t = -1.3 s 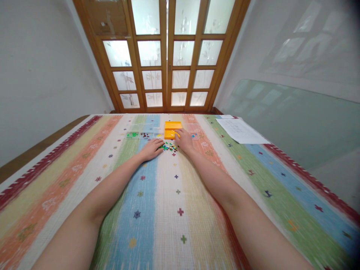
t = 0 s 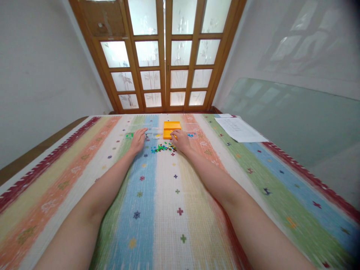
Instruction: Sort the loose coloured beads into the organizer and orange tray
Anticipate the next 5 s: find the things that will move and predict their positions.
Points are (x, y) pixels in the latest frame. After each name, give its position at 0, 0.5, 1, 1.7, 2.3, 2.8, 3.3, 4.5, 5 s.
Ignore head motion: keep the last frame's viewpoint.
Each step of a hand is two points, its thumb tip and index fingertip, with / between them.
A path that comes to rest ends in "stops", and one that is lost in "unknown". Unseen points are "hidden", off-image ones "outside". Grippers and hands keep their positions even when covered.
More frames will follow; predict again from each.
left hand: (145, 135)/(149, 130) (144, 135)/(146, 131) (150, 139)/(153, 136) (150, 142)/(153, 142) (150, 142)/(154, 143) (152, 143)/(155, 143) (152, 144)/(155, 144) (157, 147)/(161, 146) (156, 147)/(158, 145)
right hand: (172, 136)/(170, 136) (167, 144)/(165, 145) (166, 145)/(166, 147) (157, 150)/(154, 149) (159, 148)/(155, 145) (168, 137)/(165, 136) (165, 141)/(163, 141) (183, 127)/(180, 128) unknown

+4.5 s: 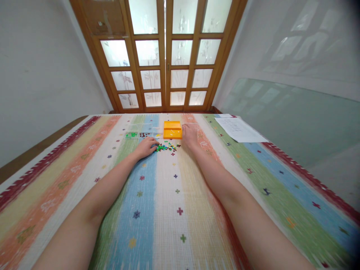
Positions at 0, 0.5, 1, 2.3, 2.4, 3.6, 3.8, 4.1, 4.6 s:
small green bead: hidden hidden (156, 147) (146, 135) (142, 134) (132, 132) hidden hidden hidden
left hand: (157, 147)/(161, 146) (156, 147)/(158, 145) (156, 146)/(158, 147) (146, 137)/(148, 136) (141, 135)/(143, 134) (132, 134)/(131, 129) (132, 135)/(132, 129) (134, 135)/(135, 131) (136, 135)/(140, 133)

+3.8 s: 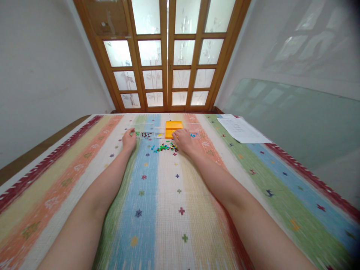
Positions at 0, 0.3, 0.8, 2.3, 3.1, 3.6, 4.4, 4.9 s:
small blue bead: hidden hidden hidden hidden (158, 148) (188, 132) (187, 134) hidden
left hand: (134, 134)/(134, 129) (136, 134)/(138, 131) (138, 135)/(142, 133) (143, 136)/(146, 135) (143, 136)/(146, 135) (143, 136)/(147, 136) (155, 151)/(155, 152) (155, 153)/(156, 152)
right hand: (173, 134)/(172, 138) (154, 154)/(151, 152) (154, 154)/(152, 153) (156, 153)/(154, 154) (158, 147)/(156, 148) (188, 129)/(186, 132) (188, 130)/(188, 133) (184, 132)/(183, 134)

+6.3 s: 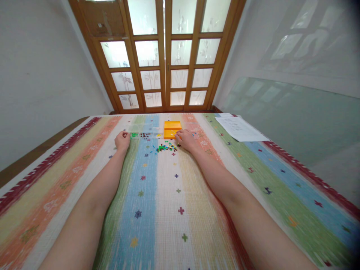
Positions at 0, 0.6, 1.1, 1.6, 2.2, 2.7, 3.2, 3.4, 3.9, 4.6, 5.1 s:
left hand: (129, 135)/(128, 135) (151, 143)/(152, 143) (151, 143)/(151, 143) (150, 142)/(151, 143) (159, 156)/(161, 145) (157, 150)/(159, 147) (156, 148)/(157, 146) (157, 150)/(157, 145) stops
right hand: (176, 135)/(175, 138) (169, 139)/(169, 142) (157, 153)/(153, 148) (157, 152)/(152, 149) (181, 130)/(179, 131) (181, 131)/(179, 131) (179, 133)/(177, 133) (178, 133)/(177, 134) (168, 141)/(167, 142) (161, 151)/(158, 152) (161, 151)/(160, 152)

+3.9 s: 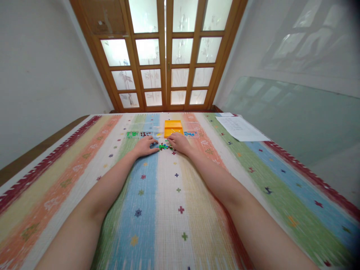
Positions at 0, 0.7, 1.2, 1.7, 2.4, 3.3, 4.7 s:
right hand: (168, 140)/(168, 141) (161, 151)/(159, 151) (161, 150)/(160, 151) (164, 149)/(162, 150) (165, 145)/(164, 146) (164, 141)/(161, 134) (170, 137)/(168, 135)

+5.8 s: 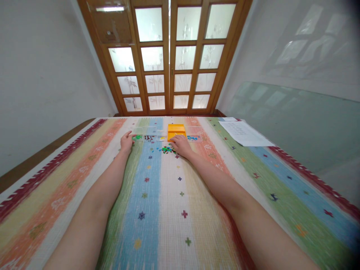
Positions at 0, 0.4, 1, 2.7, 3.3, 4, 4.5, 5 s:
small green bead: hidden hidden hidden hidden (162, 148) (158, 146) (147, 137) (135, 136)
left hand: (133, 136)/(132, 132) (138, 137)/(140, 134) (148, 141)/(151, 141) (153, 147)/(155, 147) (160, 151)/(165, 149) (157, 147)/(158, 147) (145, 138)/(147, 137) (134, 138)/(135, 133)
right hand: (172, 143)/(170, 142) (163, 152)/(159, 149) (156, 158)/(152, 156) (189, 131)/(185, 135) (171, 142)/(171, 145) stops

